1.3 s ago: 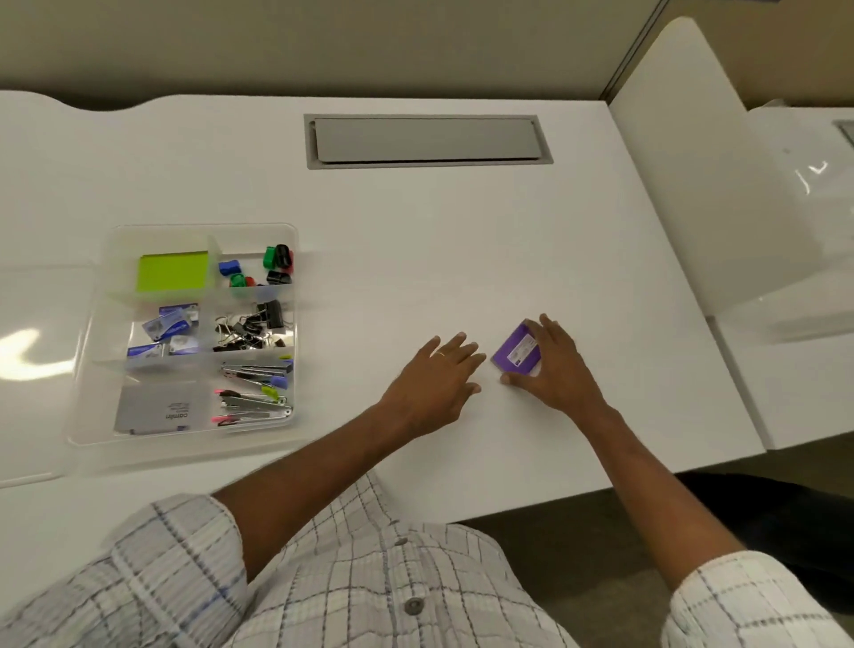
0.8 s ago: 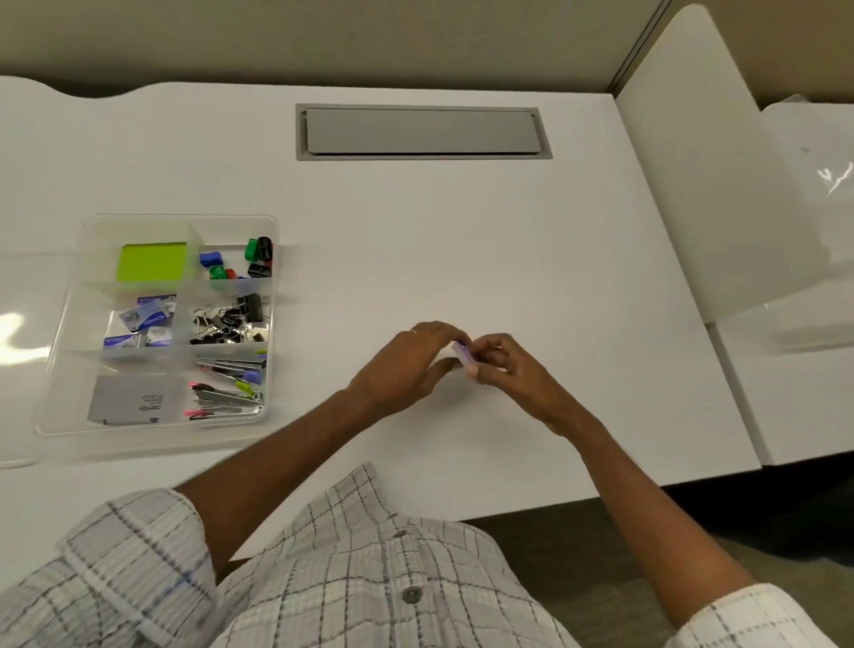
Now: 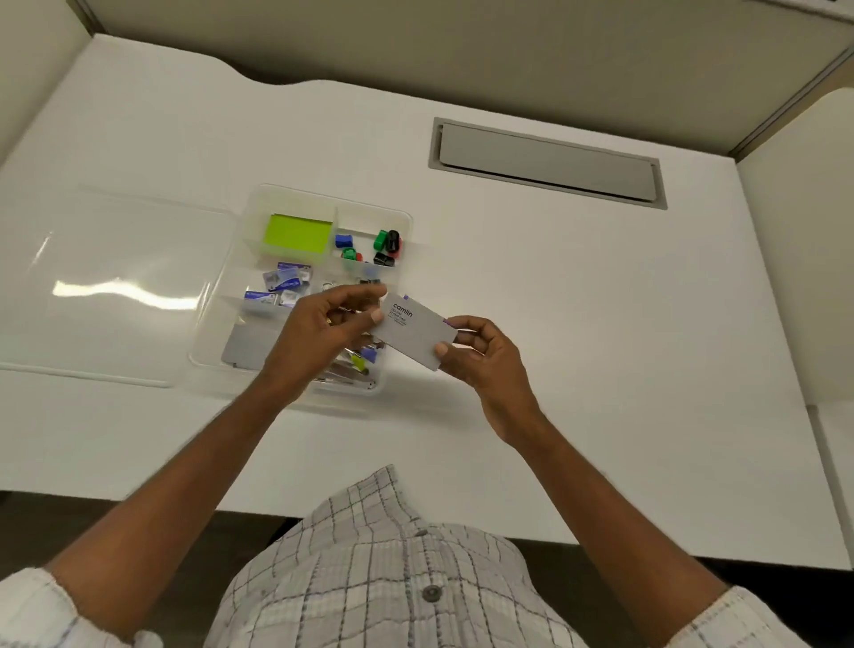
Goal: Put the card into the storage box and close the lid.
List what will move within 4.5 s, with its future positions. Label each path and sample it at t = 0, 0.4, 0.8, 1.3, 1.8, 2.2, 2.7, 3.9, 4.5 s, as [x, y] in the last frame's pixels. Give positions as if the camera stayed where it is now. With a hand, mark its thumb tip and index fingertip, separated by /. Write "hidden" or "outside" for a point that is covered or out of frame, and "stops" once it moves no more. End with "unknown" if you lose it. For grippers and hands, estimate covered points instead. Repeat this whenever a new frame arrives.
grey and purple card: [415, 330] [277, 336] [266, 345] [263, 343] stops
clear plastic lid: [107, 286] [107, 286] [107, 286] [107, 286] [147, 282] [110, 274] [198, 197] [339, 289] [346, 301]
left hand: [373, 312]/[377, 290] [232, 329]/[239, 317] [210, 334]/[230, 324] [113, 321]/[112, 292] [34, 317]/[6, 291] outside [102, 235]/[112, 189] [213, 269]/[206, 253] [270, 186]/[266, 185]
right hand: [433, 347]/[445, 326] [289, 339]/[290, 313] [278, 343]/[265, 332] [190, 342]/[187, 319] [116, 385]/[134, 345] [26, 337]/[92, 312] [130, 132]/[165, 137] [394, 265]/[408, 264] [399, 206]/[408, 206]

